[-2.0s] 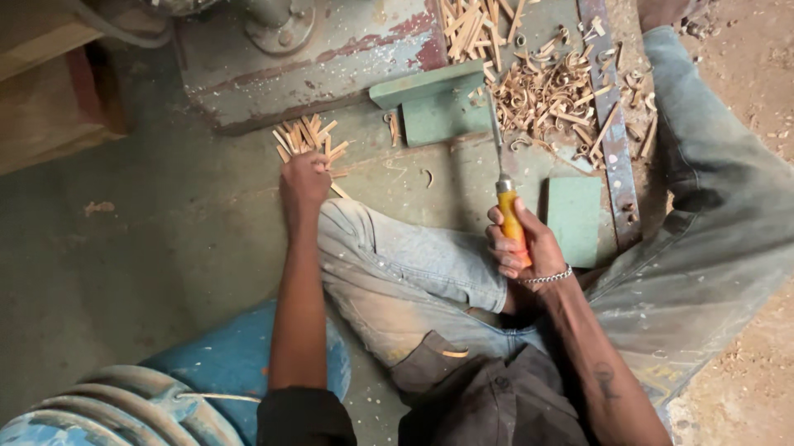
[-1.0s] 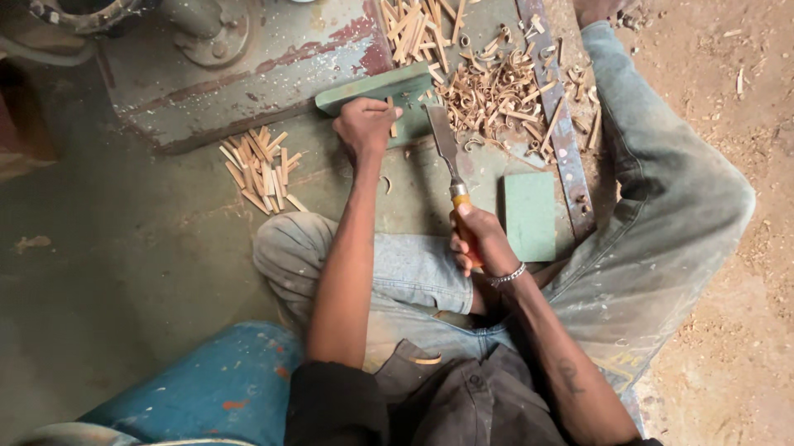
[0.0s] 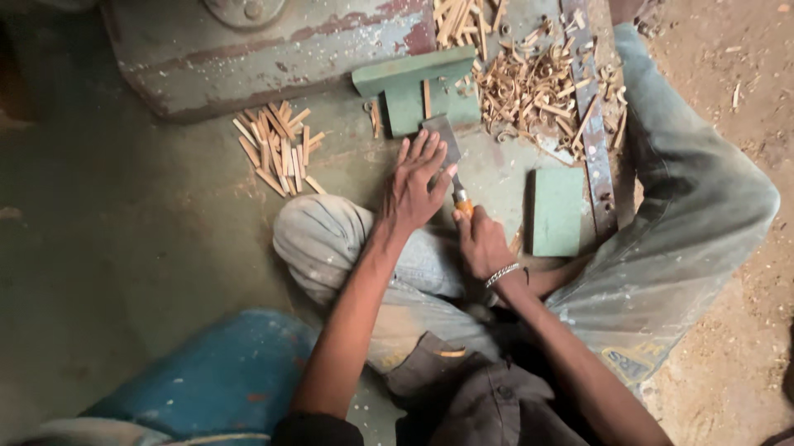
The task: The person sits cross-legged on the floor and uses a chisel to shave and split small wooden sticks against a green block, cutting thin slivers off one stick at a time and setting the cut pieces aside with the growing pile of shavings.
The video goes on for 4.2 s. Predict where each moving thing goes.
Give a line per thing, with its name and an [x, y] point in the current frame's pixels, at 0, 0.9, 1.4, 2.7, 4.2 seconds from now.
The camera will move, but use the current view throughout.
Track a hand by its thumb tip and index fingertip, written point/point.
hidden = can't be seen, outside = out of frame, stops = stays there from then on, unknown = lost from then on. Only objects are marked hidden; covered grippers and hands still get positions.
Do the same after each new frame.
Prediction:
chisel with orange handle: [459, 195] [447, 164] [460, 160] [464, 158] [470, 185]
left hand: [452, 170]/[443, 144] [452, 142]/[436, 109] [398, 126]/[399, 113] [397, 96]/[395, 78] [457, 161]/[450, 137]
right hand: [458, 213]/[471, 222] [439, 176]/[452, 191] [460, 171]/[450, 197] [465, 172]/[455, 196] [468, 202]/[479, 213]

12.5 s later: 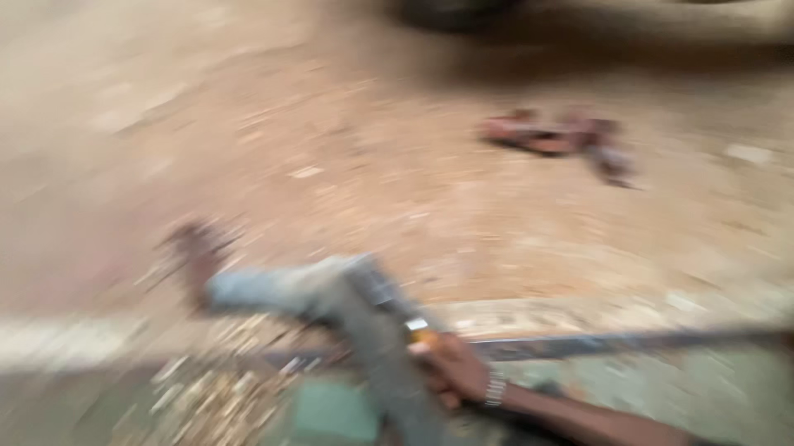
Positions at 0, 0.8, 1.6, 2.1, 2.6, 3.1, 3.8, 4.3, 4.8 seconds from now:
chisel with orange handle: [418, 327] [278, 319] [281, 329] [280, 344] [278, 343] outside outside outside outside
left hand: [272, 436]/[259, 431] outside outside outside outside outside outside outside outside
right hand: [420, 349]/[433, 366] [291, 348]/[301, 350] [296, 351]/[305, 352] [298, 361]/[309, 361] [294, 360]/[302, 361] outside outside outside outside

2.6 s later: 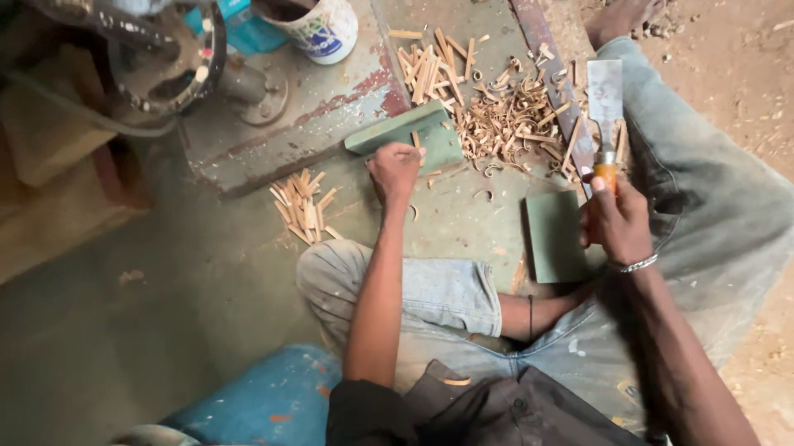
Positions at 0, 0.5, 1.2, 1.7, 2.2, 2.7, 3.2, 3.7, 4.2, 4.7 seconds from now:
chisel with orange handle: [605, 157] [473, 232] [468, 227] [471, 231] [464, 220] [452, 202] [446, 191] [483, 208] [464, 225] [467, 228]
left hand: [421, 148]/[416, 151] [425, 197]/[423, 182] [447, 201]/[437, 184] [449, 202]/[438, 183] [441, 192]/[437, 173] [434, 178]/[429, 155] [410, 160]/[410, 141] [423, 143]/[420, 145] [434, 179]/[429, 168] [454, 209]/[452, 185]
right hand: [594, 182]/[584, 189] [475, 254]/[479, 259] [469, 247]/[483, 251] [467, 249]/[482, 250] [463, 239]/[477, 239] [446, 214]/[462, 216] [444, 203]/[451, 216] [480, 223]/[480, 235] [464, 244]/[475, 247] [465, 247]/[480, 247]

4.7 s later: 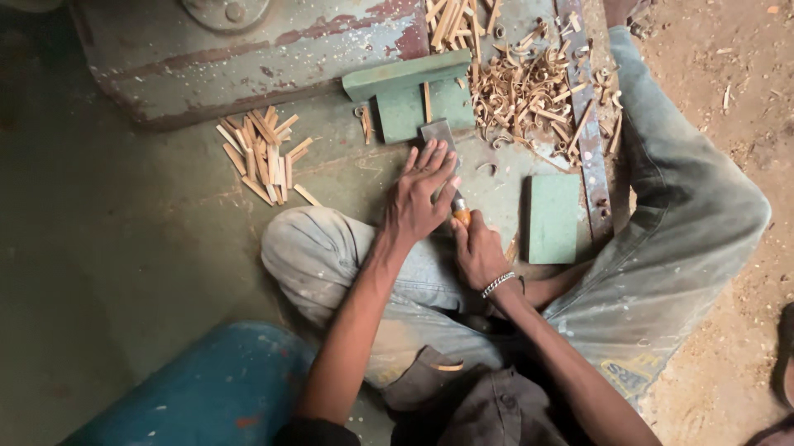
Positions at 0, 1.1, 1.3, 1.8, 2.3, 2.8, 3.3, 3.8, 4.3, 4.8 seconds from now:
chisel with orange handle: [457, 202] [450, 163] [446, 160] [509, 187] [493, 180] [502, 176] [501, 178] [502, 178] [502, 182] [466, 206]
small wooden stick: [427, 102] [427, 102] [427, 102] [437, 101] [468, 47] hidden hidden hidden hidden hidden
small wooden stick: hidden hidden hidden hidden hidden hidden hidden [313, 151] [418, 108] [426, 108]
left hand: [454, 180]/[452, 154] [452, 139]/[452, 110] [451, 133]/[452, 104] [429, 105]/[417, 94] [435, 70]/[433, 57] [293, 68]/[288, 57] [296, 156]/[285, 140] [324, 147]/[310, 140] [427, 94]/[413, 93] [442, 174]/[439, 154]
right hand: [454, 222]/[466, 223] [442, 173]/[456, 177] [436, 166]/[451, 173] [509, 199]/[496, 216] [494, 196]/[484, 210] [503, 194]/[491, 207] [503, 195]/[493, 209] [502, 196]/[493, 210] [501, 201]/[492, 212] [468, 225]/[472, 226]

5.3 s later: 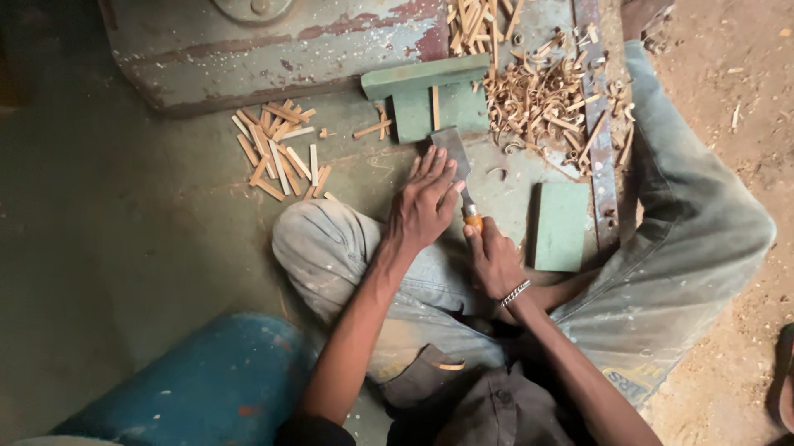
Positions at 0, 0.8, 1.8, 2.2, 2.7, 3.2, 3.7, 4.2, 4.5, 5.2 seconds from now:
chisel with orange handle: [469, 208] [459, 172] [490, 207] [475, 212] [473, 210] [469, 193] [458, 167] [471, 214] stops
left hand: [458, 186]/[451, 163] [466, 156]/[444, 123] [430, 115]/[427, 119] [447, 157]/[445, 142] [463, 175]/[458, 151] [464, 161]/[452, 129] [455, 132]/[451, 103] [456, 175]/[455, 150] stops
right hand: [468, 227]/[478, 231] [457, 191]/[467, 195] [488, 225]/[483, 231] [476, 229]/[478, 237] [472, 228]/[477, 233] [465, 207]/[475, 214] [459, 184]/[459, 200] [475, 231]/[469, 228] [471, 231]/[467, 232] [467, 229]/[471, 236]

